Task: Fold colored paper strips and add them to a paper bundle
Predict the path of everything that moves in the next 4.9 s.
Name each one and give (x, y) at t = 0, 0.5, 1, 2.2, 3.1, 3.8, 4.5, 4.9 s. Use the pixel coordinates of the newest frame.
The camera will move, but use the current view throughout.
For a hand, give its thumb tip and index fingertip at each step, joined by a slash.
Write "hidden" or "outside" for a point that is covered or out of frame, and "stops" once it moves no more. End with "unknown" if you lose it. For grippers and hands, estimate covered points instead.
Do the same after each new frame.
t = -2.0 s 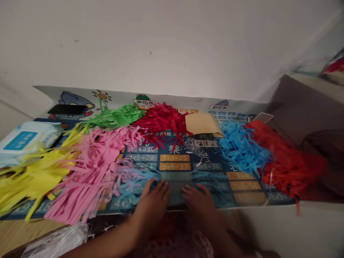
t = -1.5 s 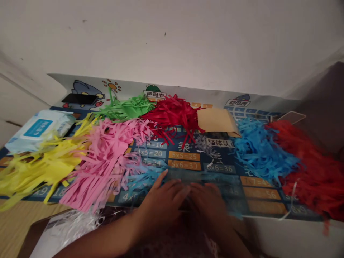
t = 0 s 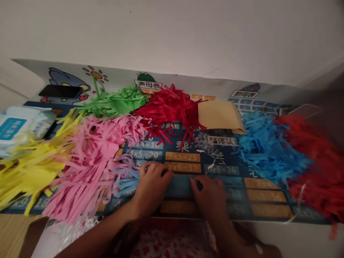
blue fringed paper sheet: (181, 186) (182, 185) (179, 183) (177, 180) (180, 179) (182, 193) stops
left hand: (168, 178)/(171, 177) (178, 198)/(173, 191) (174, 189)/(173, 188) (167, 177)/(162, 183) (173, 182)/(171, 184) (172, 195)/(174, 198) (169, 186)/(167, 189) (169, 185)/(168, 187)
right hand: (194, 177)/(194, 182) (196, 200)/(186, 193) (187, 194)/(183, 184) (189, 176)/(192, 181) (187, 180)/(186, 182) (198, 209)/(190, 201) (193, 191)/(195, 196) (193, 190)/(196, 195)

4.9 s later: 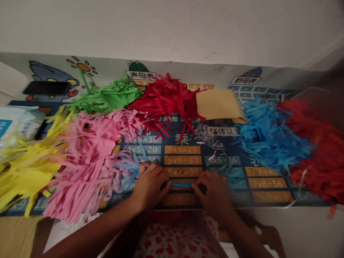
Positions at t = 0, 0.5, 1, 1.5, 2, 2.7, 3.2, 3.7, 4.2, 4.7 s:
blue fringed paper sheet: (181, 185) (184, 185) (180, 182) (182, 184) (184, 182) (191, 223) (184, 216) (153, 206) (167, 207) (163, 202)
left hand: (170, 179)/(168, 181) (175, 188)/(175, 188) (171, 183)/(176, 187) (171, 179)/(170, 181) (174, 182)/(179, 185) (183, 225)/(195, 225) (190, 208)/(193, 210) (158, 169)/(161, 178) (184, 171)/(186, 176) (182, 164)/(182, 175)
right hand: (193, 182)/(197, 187) (192, 191)/(189, 191) (187, 187)/(185, 186) (193, 183)/(194, 185) (191, 189)/(189, 188) (193, 223)/(191, 222) (191, 200)/(193, 198) (214, 165)/(208, 163) (197, 173)/(194, 173) (203, 156)/(200, 151)

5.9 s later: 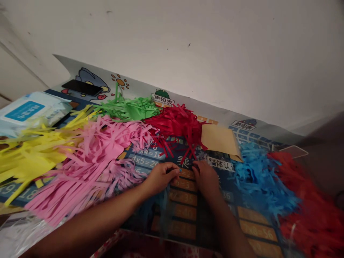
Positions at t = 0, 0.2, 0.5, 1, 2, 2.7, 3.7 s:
blue fringed paper sheet: (157, 203) (159, 200) (160, 203) (160, 204) (156, 208) (157, 206) (150, 217)
small clear plastic ring: (193, 165) (182, 170) (182, 174) (184, 175) (183, 176) (183, 176) (185, 186)
left hand: (183, 171)/(180, 175) (183, 171)/(180, 176) (182, 175)/(182, 178) (181, 174)/(183, 174) (182, 176)/(184, 179) (182, 175)/(183, 174) (184, 186)/(181, 183)
right hand: (193, 168)/(191, 167) (185, 172)/(182, 173) (185, 173)/(184, 172) (187, 175)/(186, 179) (185, 177)/(183, 180) (186, 176)/(186, 180) (190, 184)/(189, 188)

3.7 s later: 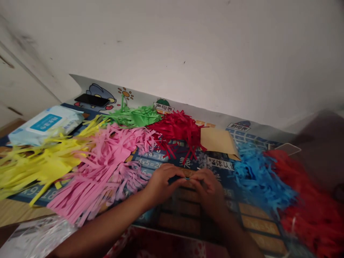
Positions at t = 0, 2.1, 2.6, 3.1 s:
blue fringed paper sheet: (159, 206) (189, 243) (175, 239) (161, 225)
thin white tie: hidden (298, 230) (249, 217) (176, 197)
left hand: (187, 179)/(185, 178) (207, 226)/(193, 226) (190, 204)/(182, 209) (164, 200)/(161, 195)
right hand: (192, 177)/(191, 181) (299, 233)/(295, 235) (254, 223)/(245, 222) (176, 198)/(173, 201)

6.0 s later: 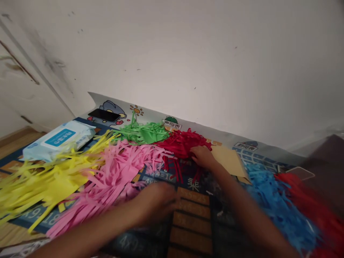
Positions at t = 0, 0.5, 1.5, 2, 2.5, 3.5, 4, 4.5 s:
red fringed paper sheet: hidden hidden hidden (189, 139) (191, 134) (149, 189) (171, 219) (200, 245)
left hand: (179, 203)/(182, 203) (178, 158)/(176, 158) (186, 150)/(184, 148) (191, 134)/(190, 135) (193, 116)/(192, 117) (93, 212)/(139, 216) (142, 237)/(167, 250) (189, 252)/(197, 250)
right hand: (194, 157)/(190, 152) (193, 154)/(191, 153) (187, 148)/(188, 150) (179, 154)/(182, 146) (175, 152)/(182, 143) outside/(107, 205) (201, 220)/(171, 190) outside

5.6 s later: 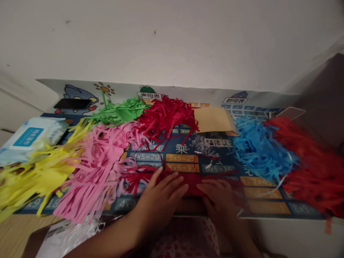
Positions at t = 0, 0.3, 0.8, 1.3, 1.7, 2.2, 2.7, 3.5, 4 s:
red fringed paper sheet: (189, 184) (184, 191) (184, 182) (186, 183) (189, 180) (190, 179) (190, 179) (185, 177) (188, 178)
left hand: (172, 196)/(181, 184) (174, 194)/(177, 193) (174, 177)/(169, 183) (175, 176)/(169, 179) (179, 185)/(181, 185) (177, 180)/(181, 182) (177, 180)/(181, 182) (177, 172)/(172, 176) (177, 176)/(179, 177)
right hand: (206, 194)/(196, 189) (198, 197)/(191, 194) (196, 177)/(196, 183) (197, 179)/(197, 185) (204, 190)/(199, 187) (203, 185)/(201, 187) (217, 189)/(208, 181) (195, 176)/(198, 182) (197, 182)/(196, 182)

